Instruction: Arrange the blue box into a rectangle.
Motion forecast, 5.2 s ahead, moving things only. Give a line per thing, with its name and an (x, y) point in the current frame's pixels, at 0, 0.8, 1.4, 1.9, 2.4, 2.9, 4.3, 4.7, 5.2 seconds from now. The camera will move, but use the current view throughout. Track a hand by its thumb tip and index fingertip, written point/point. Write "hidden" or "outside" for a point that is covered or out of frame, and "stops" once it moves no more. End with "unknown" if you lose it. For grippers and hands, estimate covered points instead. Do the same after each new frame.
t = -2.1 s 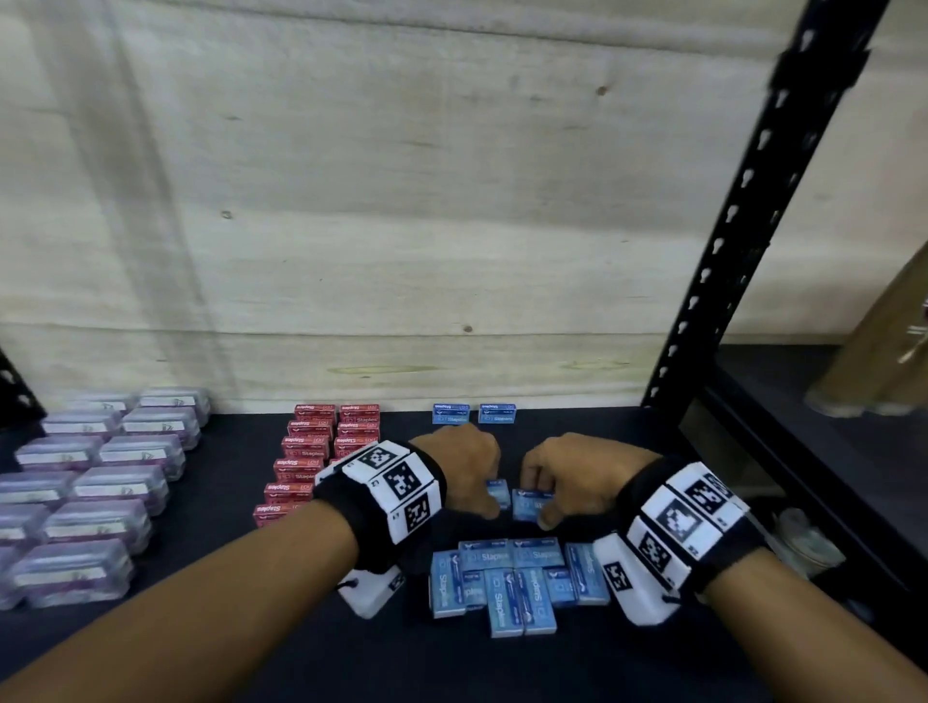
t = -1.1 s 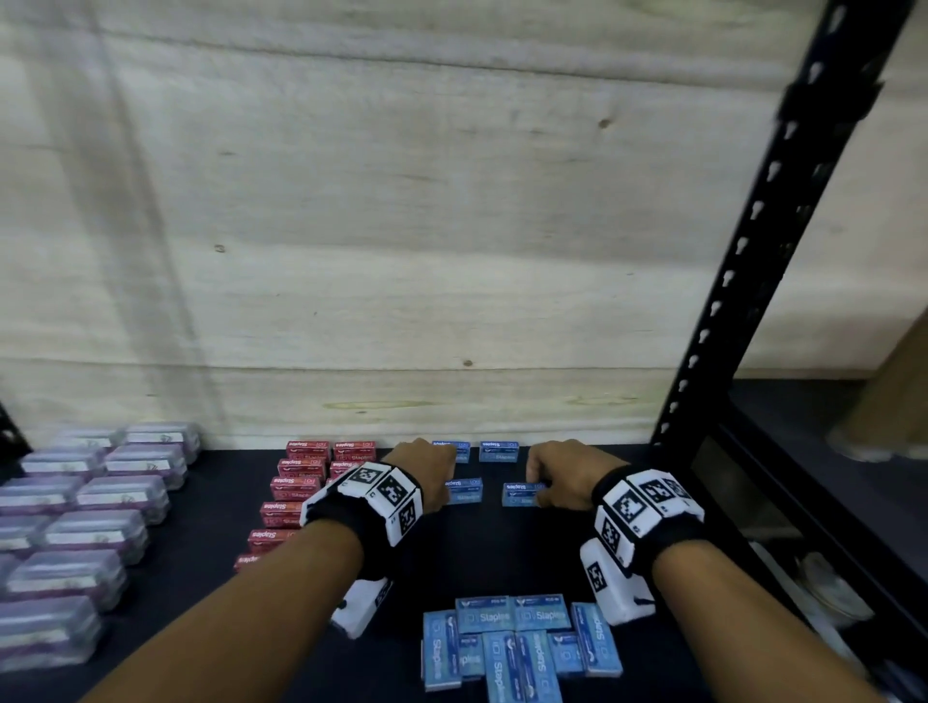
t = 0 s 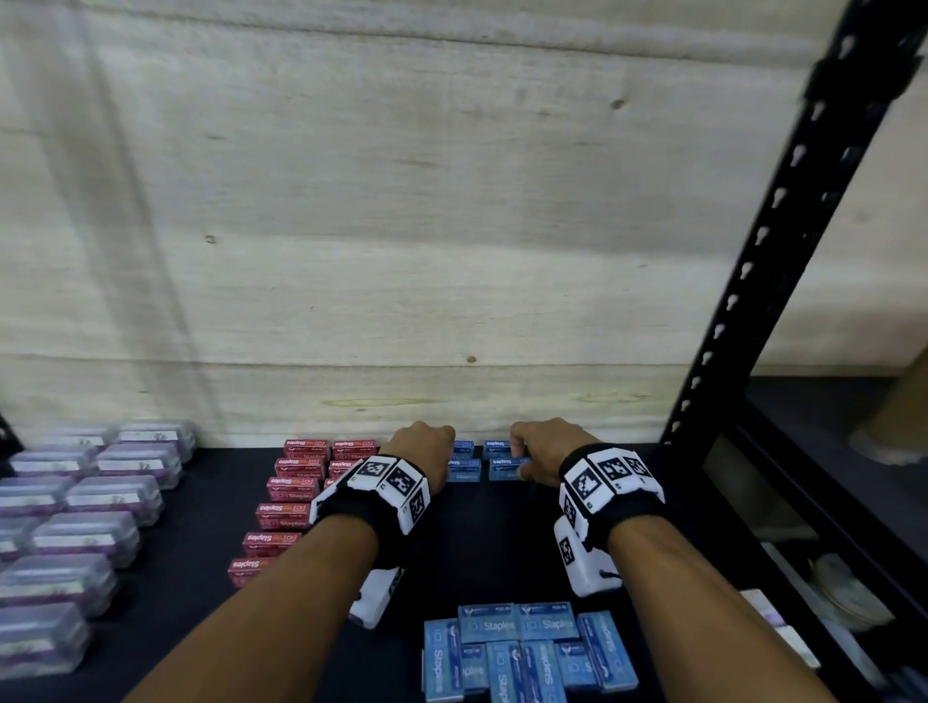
blue staples box: (489, 622) (489, 622) (499, 620) (490, 606) (473, 517) (465, 505) (464, 488) stops
blue staples box: (547, 620) (547, 620) (541, 618) (538, 606) (519, 525) (510, 508) (508, 488) stops
blue staples box: (442, 658) (442, 658) (442, 658) (442, 658) (442, 658) (442, 658) (442, 658) (444, 662) (449, 628)
blue staples box: (606, 649) (606, 649) (606, 649) (606, 649) (606, 649) (606, 649) (606, 649) (608, 655) (592, 626)
left hand: (436, 463)/(440, 449) (441, 472)/(429, 440) (489, 639)/(483, 610) (484, 620)/(488, 588) (467, 535)/(463, 505) (449, 506)/(446, 486) (453, 507)/(434, 470) (448, 659)/(466, 602) (444, 681)/(459, 588)
right hand: (520, 470)/(519, 453) (517, 479)/(530, 450) (556, 634)/(534, 594) (549, 623)/(530, 591) (528, 541)/(523, 514) (523, 511)/(522, 491) (520, 505)/(542, 490) (585, 662)/(557, 589) (610, 689)/(567, 595)

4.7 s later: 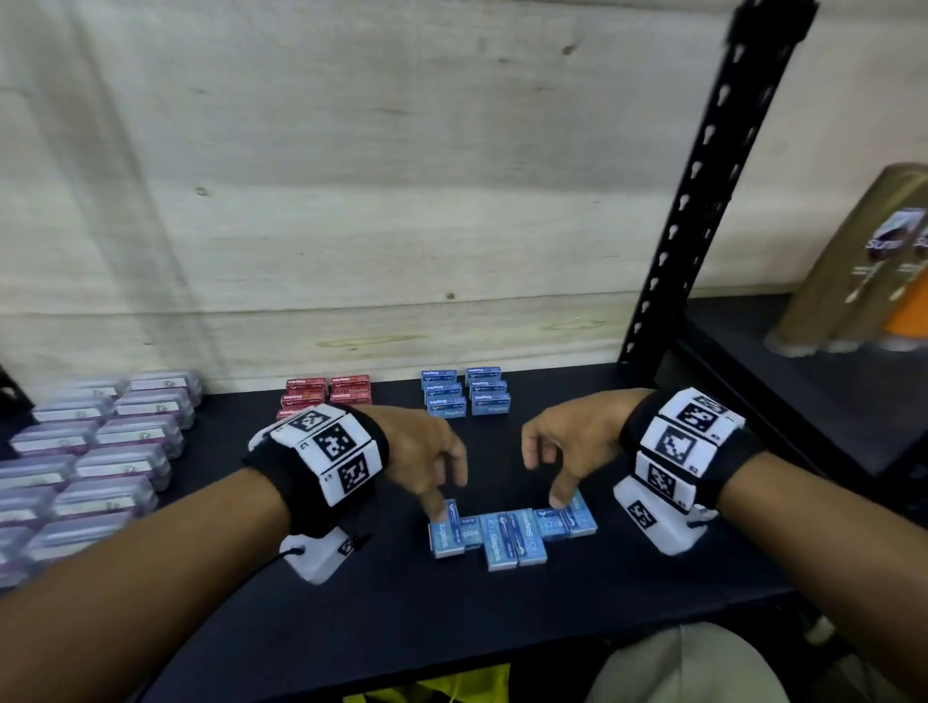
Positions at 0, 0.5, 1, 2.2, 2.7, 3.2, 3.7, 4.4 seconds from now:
blue staples box: (447, 529) (448, 507) (466, 458) (463, 436) (454, 424) stops
blue staples box: (574, 513) (561, 497) (516, 451) (493, 435) (493, 421) stops
left hand: (451, 519)/(461, 484) (448, 538)/(454, 479) (472, 477)/(455, 441) (449, 434)/(446, 418) (439, 424)/(437, 410) (440, 423)/(435, 407) (452, 446)/(431, 425) (452, 538)/(456, 505)
right hand: (555, 512)/(533, 470) (575, 532)/(541, 477) (513, 474)/(524, 437) (495, 435)/(500, 422) (495, 422)/(497, 412) (498, 419)/(499, 408) (504, 436)/(519, 414) (564, 530)/(551, 498)

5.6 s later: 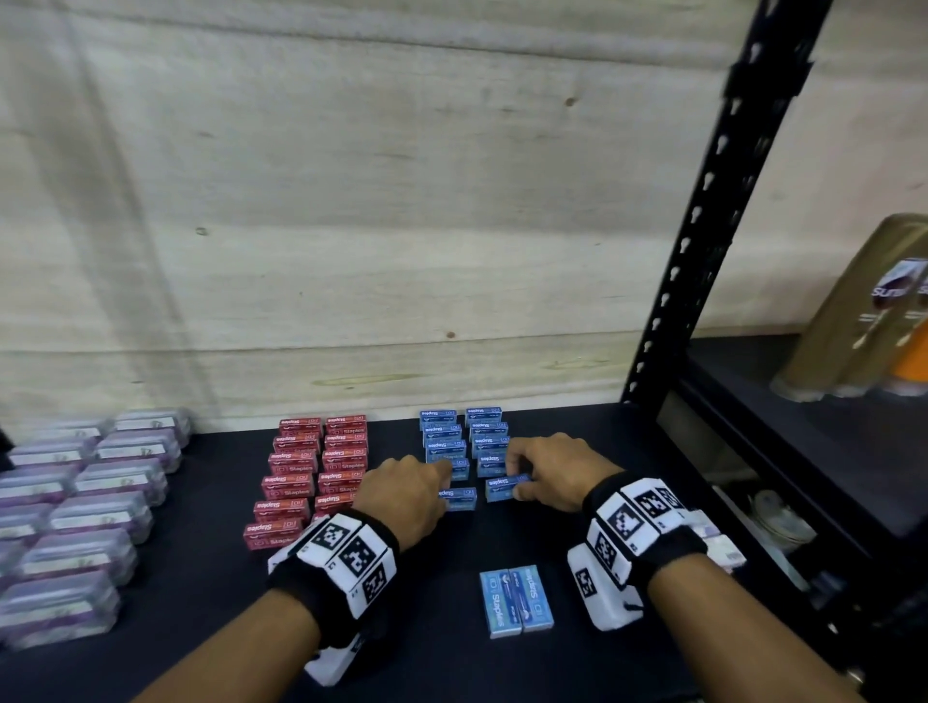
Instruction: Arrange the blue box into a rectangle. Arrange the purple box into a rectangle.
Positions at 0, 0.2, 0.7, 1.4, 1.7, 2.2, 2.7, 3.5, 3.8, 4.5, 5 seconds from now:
blue staples box: (500, 603) (500, 603) (500, 603) (502, 602) (502, 600) (473, 564) (465, 563) (461, 511) (460, 508) stops
blue staples box: (534, 599) (534, 599) (534, 599) (533, 599) (530, 597) (524, 559) (526, 555) (508, 504) stops
left hand: (447, 493)/(442, 476) (447, 486)/(444, 469) (445, 484)/(440, 467) (495, 613)/(473, 561) (509, 648)/(487, 568) (469, 605)/(453, 529) (446, 557)/(459, 533) (435, 506)/(434, 486) (434, 502)/(433, 482) (574, 516)/(556, 507) (699, 533)/(686, 511)
right hand: (510, 491)/(513, 476) (508, 488)/(512, 474) (506, 487)/(507, 469) (523, 600)/(517, 543) (540, 654)/(519, 574) (514, 596)/(521, 532) (540, 561)/(519, 532) (523, 501)/(525, 491) (522, 500)/(524, 490) (644, 501)/(658, 492) (719, 578)/(719, 530)

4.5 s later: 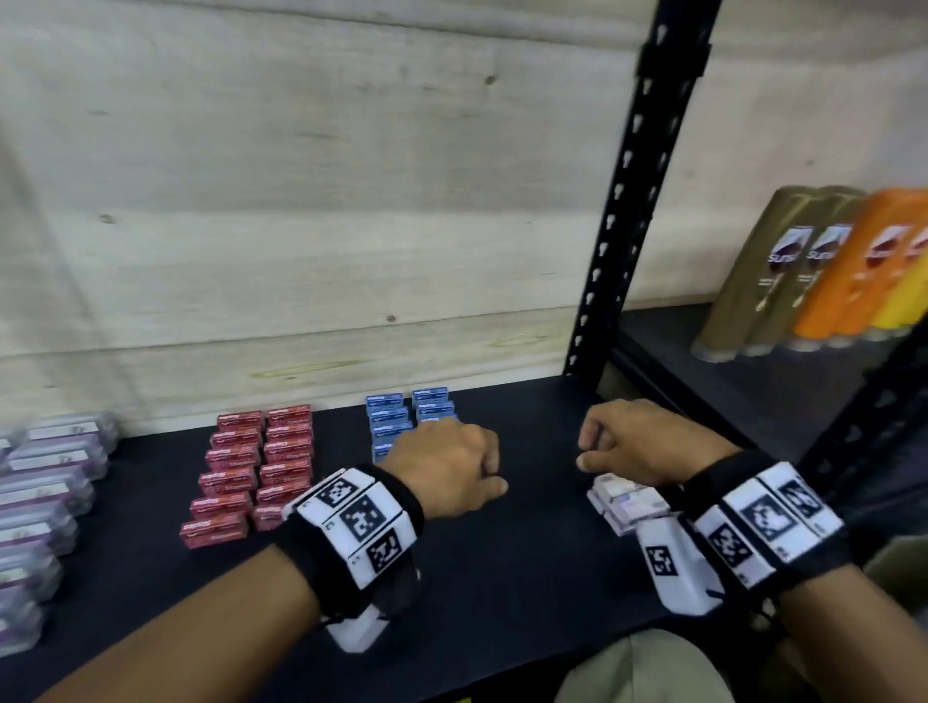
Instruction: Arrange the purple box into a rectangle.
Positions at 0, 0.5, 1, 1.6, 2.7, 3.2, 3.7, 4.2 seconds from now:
small white and purple box: (616, 486) (621, 480) (602, 474) (472, 542) (445, 557) (485, 428) (498, 384) (499, 384)
small white and purple box: (638, 506) (641, 502) (640, 503) (529, 518) (502, 539) (535, 428) (542, 378) (533, 380)
left hand: (510, 482)/(493, 475) (625, 487)/(616, 469) (594, 477)/(591, 458) (448, 536)/(469, 530) (446, 547)/(448, 536) (479, 424)/(474, 418) (495, 390)/(491, 371) (496, 387)/(491, 372)
right hand: (575, 462)/(587, 453) (643, 525)/(643, 483) (645, 524)/(635, 480) (535, 524)/(532, 527) (503, 544)/(510, 534) (540, 429)/(540, 424) (547, 382)/(545, 372) (540, 382)/(531, 373)

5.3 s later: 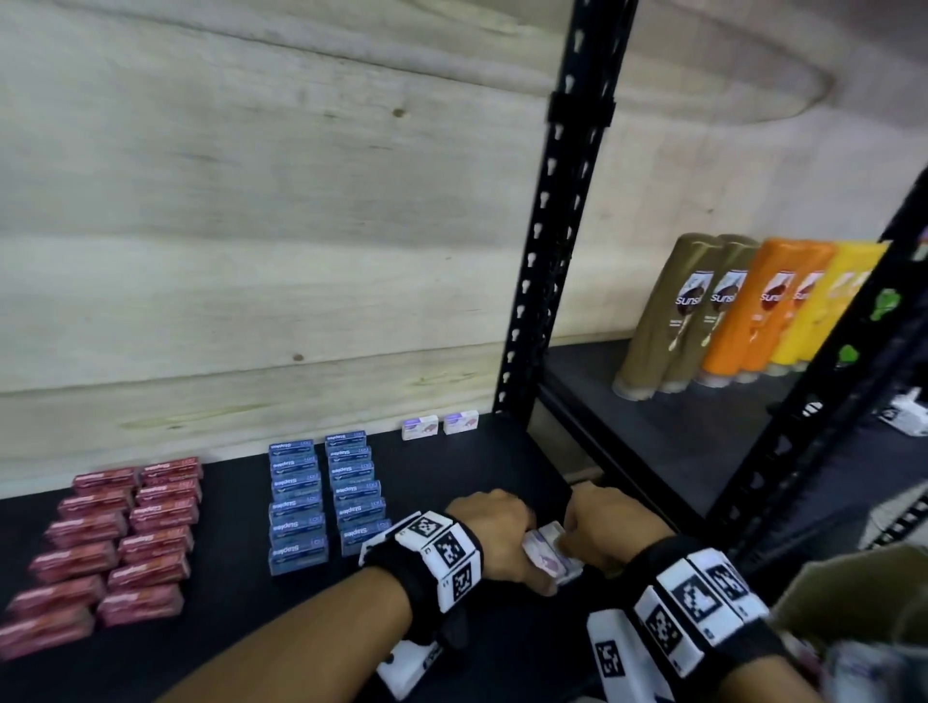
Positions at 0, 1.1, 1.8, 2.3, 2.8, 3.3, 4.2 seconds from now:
small white and purple box: (542, 548) (376, 625) (353, 647) (385, 580) (420, 454) (429, 444) (433, 443)
small white and purple box: (561, 549) (451, 598) (423, 627) (443, 568) (478, 447) (464, 438) (465, 435)
left hand: (553, 591)/(526, 547) (367, 667)/(394, 574) (339, 654)/(329, 636) (370, 577)/(367, 565) (416, 453)/(410, 441) (428, 445)/(420, 429) (527, 548)/(524, 515)
right hand: (564, 538)/(574, 530) (462, 616)/(451, 600) (432, 636)/(422, 620) (438, 581)/(436, 568) (476, 448)/(473, 442) (467, 438)/(459, 428) (545, 513)/(547, 499)

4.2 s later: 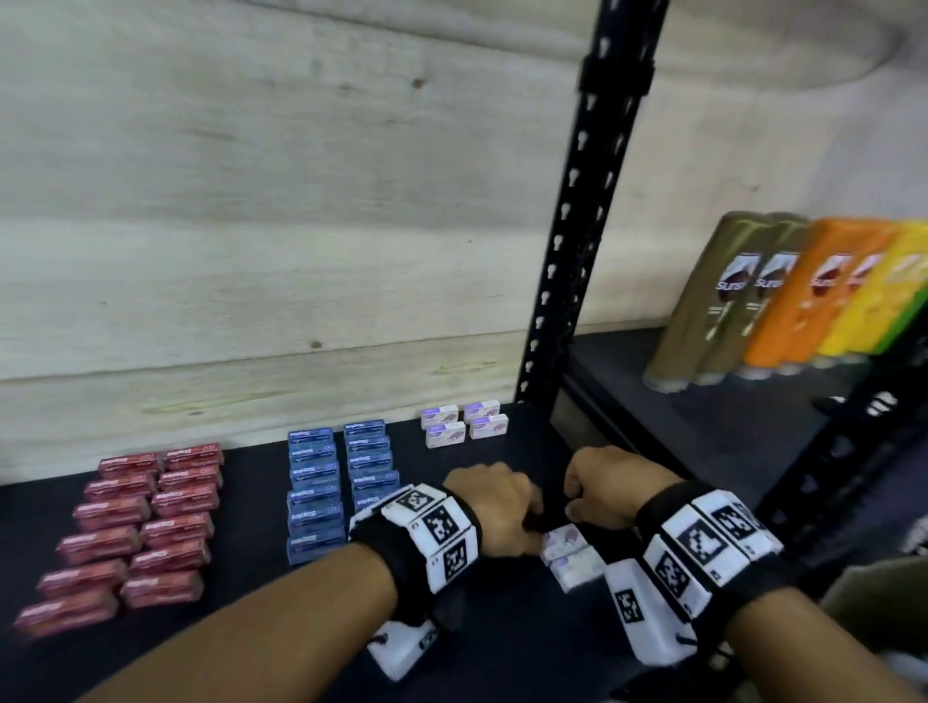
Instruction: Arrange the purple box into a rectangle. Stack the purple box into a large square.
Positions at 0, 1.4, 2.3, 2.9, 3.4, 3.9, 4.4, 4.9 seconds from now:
small white and purple box: (561, 544) (474, 591) (458, 460) (458, 453) (454, 451) (435, 463) (412, 477) (412, 477)
small white and purple box: (577, 568) (568, 547) (515, 458) (496, 442) (494, 442) (476, 453) (455, 466) (455, 466)
left hand: (549, 545)/(546, 510) (455, 596)/(466, 578) (450, 458)/(451, 447) (452, 451)/(450, 432) (447, 442)/(435, 422) (271, 482)/(255, 464) outside outside
right hand: (569, 509)/(571, 494) (567, 540)/(560, 542) (520, 455)/(516, 451) (501, 436)/(493, 426) (491, 426)/(490, 415) (309, 455)/(321, 442) outside outside

